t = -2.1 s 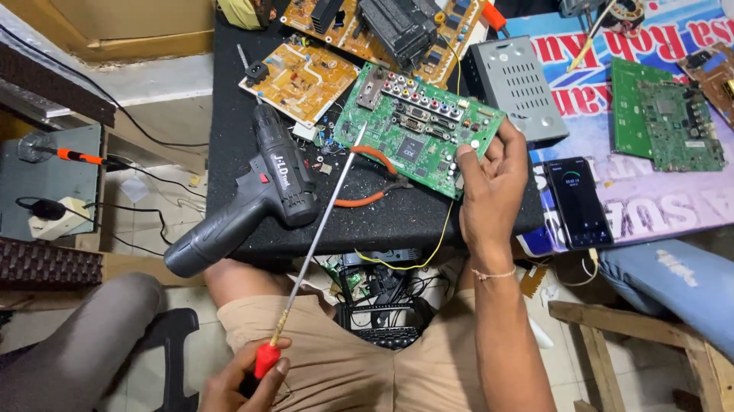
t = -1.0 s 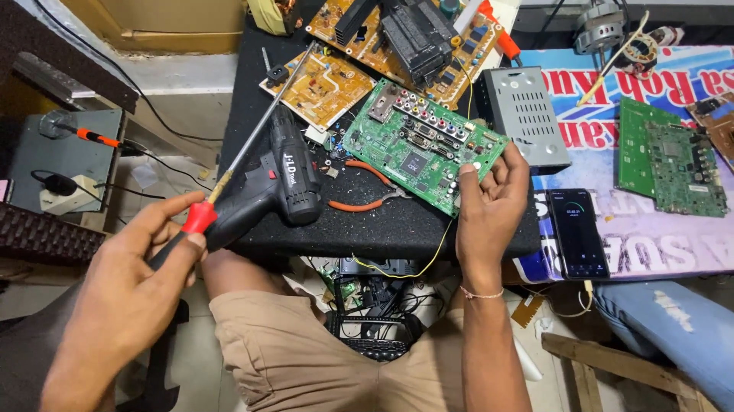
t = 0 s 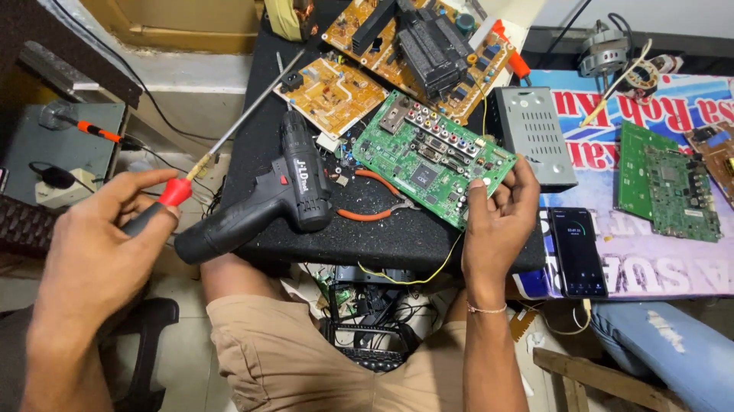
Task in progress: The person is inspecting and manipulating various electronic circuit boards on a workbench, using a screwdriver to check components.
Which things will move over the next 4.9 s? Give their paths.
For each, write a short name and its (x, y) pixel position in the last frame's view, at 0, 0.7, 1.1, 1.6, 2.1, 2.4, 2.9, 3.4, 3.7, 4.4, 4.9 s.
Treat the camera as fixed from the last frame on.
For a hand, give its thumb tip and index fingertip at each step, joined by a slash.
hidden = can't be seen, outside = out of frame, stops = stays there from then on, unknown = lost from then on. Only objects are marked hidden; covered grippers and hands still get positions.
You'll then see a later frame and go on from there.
long screwdriver with red and black handle: (201, 166) (267, 114) stops
green circuit board with AV sockets: (432, 159) (427, 158) (427, 159) (428, 160) (429, 159) (437, 155) (431, 161) (427, 173) (422, 172) (423, 171) (432, 161)
left hand: (166, 219)/(180, 180) (254, 159)/(255, 124) (265, 157)/(264, 122) (296, 218)/(310, 201) (350, 281)/(364, 273) (385, 240)/(399, 221) (415, 181)/(415, 175) (406, 178)/(408, 187) (408, 179)/(410, 189) (377, 171)/(399, 183) (406, 185)/(413, 196)
right hand: (476, 183)/(517, 159) (476, 189)/(516, 162) (477, 189)/(515, 161) (477, 184)/(521, 157) (478, 186)/(531, 159) (487, 189)/(549, 168) (482, 202)/(536, 168) (497, 201)/(480, 188) (496, 200)/(479, 188) (495, 196)/(477, 189) (498, 184)/(481, 193)

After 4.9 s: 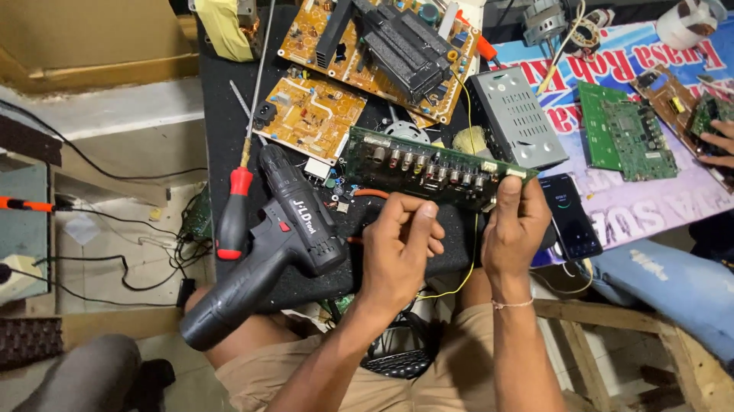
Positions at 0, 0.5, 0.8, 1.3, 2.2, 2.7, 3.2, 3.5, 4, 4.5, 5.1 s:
green circuit board with AV sockets: (436, 169) (432, 166) (437, 162) (433, 159) (433, 172) (438, 167) (444, 166) (444, 163) (449, 166) (453, 163) (449, 169)
left hand: (426, 208)/(433, 215) (437, 221)/(433, 238) (437, 226)/(433, 240) (437, 226)/(436, 241) (441, 224)/(430, 245) (442, 216)/(442, 234) (442, 211)/(443, 230) (445, 209)/(446, 228) (447, 214)/(449, 231) (412, 324)/(409, 342) (305, 344)/(297, 350)
right hand: (512, 183)/(494, 193) (512, 179)/(492, 179) (515, 176)/(503, 164) (511, 174)/(497, 163) (510, 185)/(506, 205) (502, 170)/(494, 185) (503, 165)/(494, 177) (503, 168)/(495, 173) (505, 174)/(495, 172) (499, 179)/(506, 166) (503, 185)/(509, 160)

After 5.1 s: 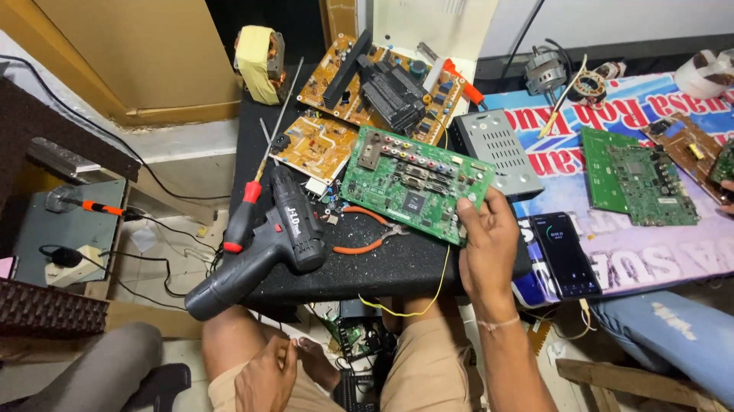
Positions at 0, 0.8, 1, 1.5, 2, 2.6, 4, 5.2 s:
green circuit board with AV sockets: (415, 185) (369, 272) (374, 275) (389, 299) (389, 306) (388, 306) (344, 242) (345, 231)
orange-handled soldering iron: (467, 88) (467, 88) (467, 88) (467, 88) (467, 88) (467, 88) (467, 88) (486, 53)
left hand: (295, 345)/(288, 350) (353, 295)/(361, 268) (345, 288)/(362, 264) (347, 299)/(374, 294) (343, 291)/(381, 293) (344, 293)/(381, 296) (296, 247)/(300, 224) (304, 226)/(282, 246)
right hand: (460, 201)/(468, 181) (410, 367)/(384, 361) (432, 370)/(449, 336) (422, 344)/(417, 307) (413, 340)/(413, 309) (399, 351)/(415, 301) (422, 309)/(408, 280) (503, 67)/(506, 62)

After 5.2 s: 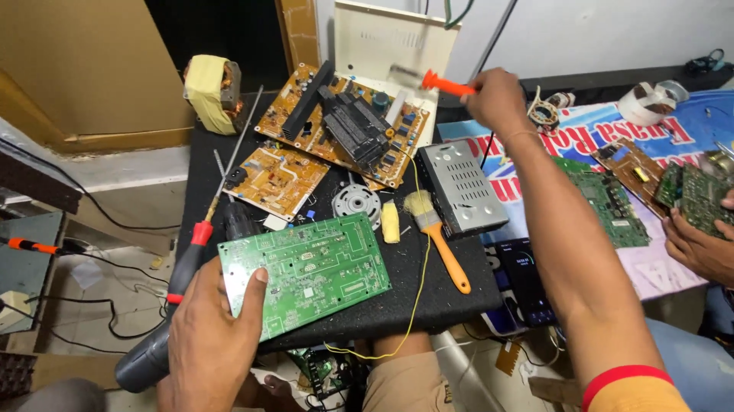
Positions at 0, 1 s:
green circuit board with AV sockets: (305, 275) (309, 294)
orange-handled soldering iron: (445, 85) (561, 250)
left hand: (259, 272)/(234, 296) (296, 332)/(238, 319)
right hand: (462, 99)/(465, 94) (596, 288)/(616, 270)

